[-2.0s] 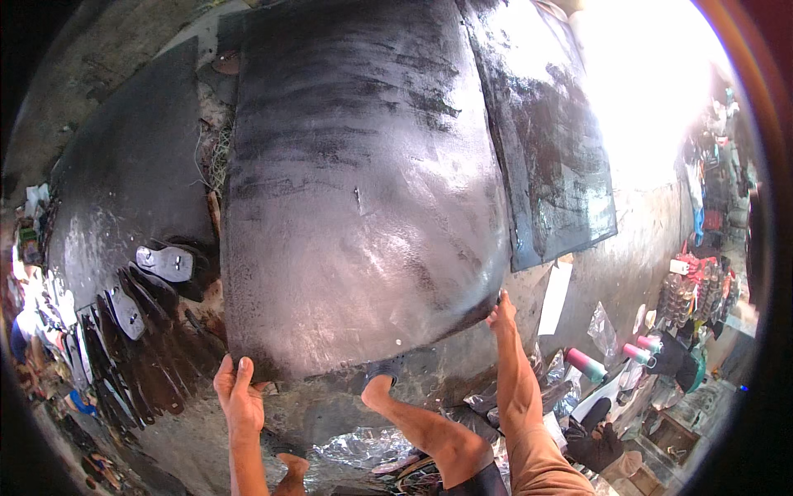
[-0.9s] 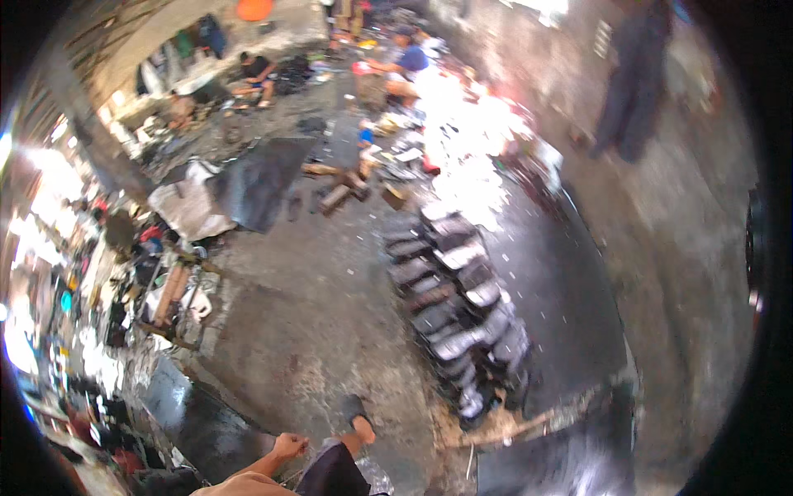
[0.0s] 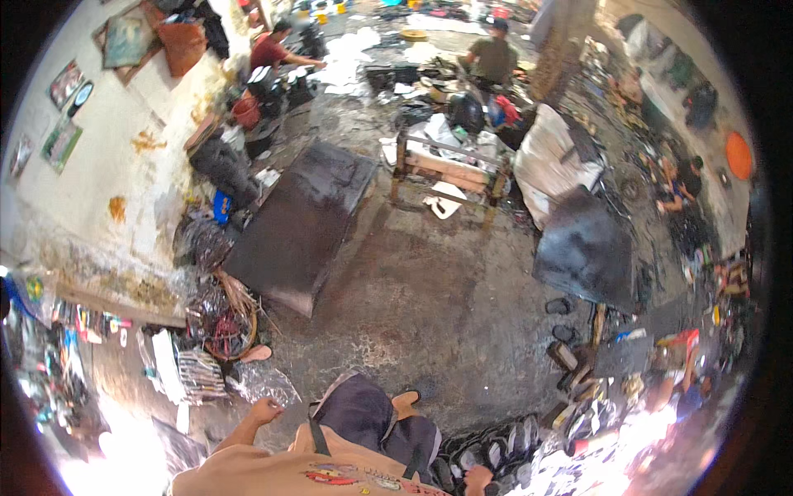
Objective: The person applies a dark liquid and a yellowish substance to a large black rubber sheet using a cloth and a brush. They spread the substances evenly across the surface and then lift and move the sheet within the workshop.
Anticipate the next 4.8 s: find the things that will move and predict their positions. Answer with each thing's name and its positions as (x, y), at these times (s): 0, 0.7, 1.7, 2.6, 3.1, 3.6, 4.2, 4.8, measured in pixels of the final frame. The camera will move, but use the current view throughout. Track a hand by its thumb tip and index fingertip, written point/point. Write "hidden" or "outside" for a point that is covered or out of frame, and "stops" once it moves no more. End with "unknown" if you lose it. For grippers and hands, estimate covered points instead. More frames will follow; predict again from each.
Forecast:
glossy black rubber sheet: (585, 250) (585, 250) (585, 250) (585, 250) (587, 247) (597, 247) (641, 225) (667, 207)
left hand: (281, 411)/(277, 409) (245, 438)/(248, 442) (313, 349)/(310, 352) (543, 189)/(541, 188) (574, 198)/(581, 192) (583, 204)/(582, 199) (646, 181)/(645, 174) (719, 204)/(718, 206)
right hand: (462, 467)/(466, 467) (350, 345)/(356, 344) (402, 324)/(403, 329) (477, 359)/(472, 360) (520, 283)/(518, 297) (536, 276)/(529, 282) (614, 263)/(610, 270) (659, 262)/(650, 267)

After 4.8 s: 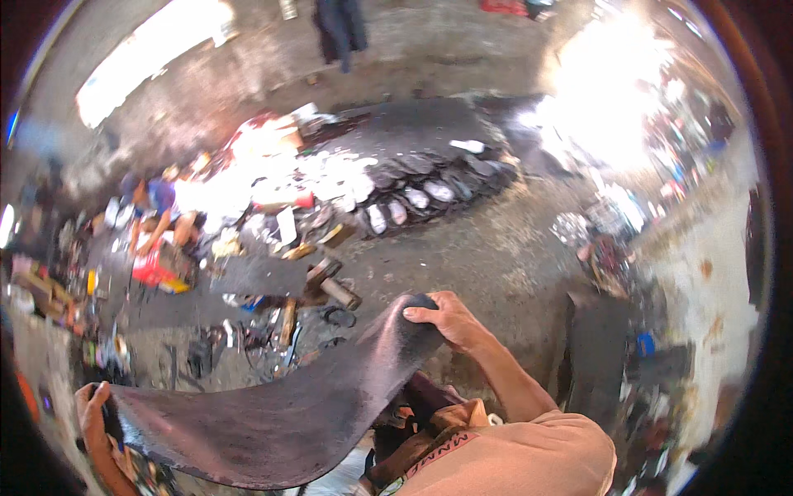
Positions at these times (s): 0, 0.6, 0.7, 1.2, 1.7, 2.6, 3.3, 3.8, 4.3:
glossy black rubber sheet: (279, 428) (512, 263) (537, 240) (528, 252) (478, 280) (467, 285) (466, 263) stops
left hand: (102, 387)/(99, 385) (475, 160)/(460, 151) (500, 154)/(486, 149) (482, 203)/(477, 196) (401, 245)/(397, 238) (386, 265)/(383, 262) (428, 195)/(430, 185) (406, 213)/(414, 206) (402, 216)/(409, 212)
right hand: (408, 314)/(406, 316) (613, 276)/(612, 284) (622, 271)/(621, 278) (536, 322)/(535, 332) (435, 354)/(435, 362) (429, 394)/(428, 401) (439, 322)/(446, 322) (427, 212)/(432, 213) (436, 197)/(438, 198)

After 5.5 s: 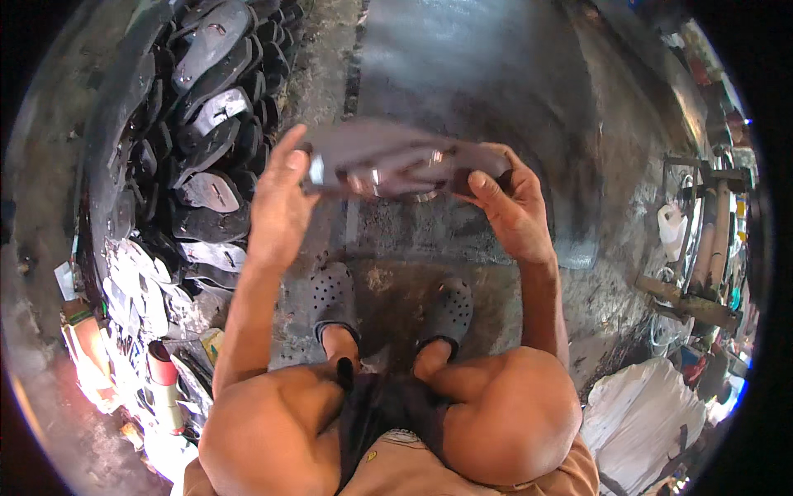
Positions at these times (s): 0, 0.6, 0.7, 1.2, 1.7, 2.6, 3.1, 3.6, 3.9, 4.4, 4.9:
brown flip-flop: (403, 164) (407, 221) (411, 220) (415, 221) (405, 221) stops
brown flip-flop: (213, 43) (213, 43) (213, 43) (213, 43) (213, 43) (379, 134) (409, 182) stops
brown flip-flop: hidden hidden hidden hidden hidden hidden (214, 30) (214, 30) (214, 30) (214, 30) (413, 116)
left hand: (311, 152)/(318, 132) (362, 222)/(349, 209) (364, 221)/(352, 208) (367, 217)/(353, 199) (268, 31)/(227, 4) (376, 119)/(372, 91) (355, 175)/(345, 169) (363, 183)/(349, 176) (368, 187)/(357, 187) (236, 46)/(222, 20) (355, 90)/(350, 82)
right hand: (476, 170)/(467, 153) (448, 230)/(458, 215) (448, 229)/(459, 214) (458, 229)/(485, 208) (515, 178)/(535, 163) (462, 125)/(464, 101) (455, 190)/(464, 173) (450, 199)/(464, 176) (457, 205)/(469, 178) (506, 170)/(534, 152) (481, 121)/(470, 111)

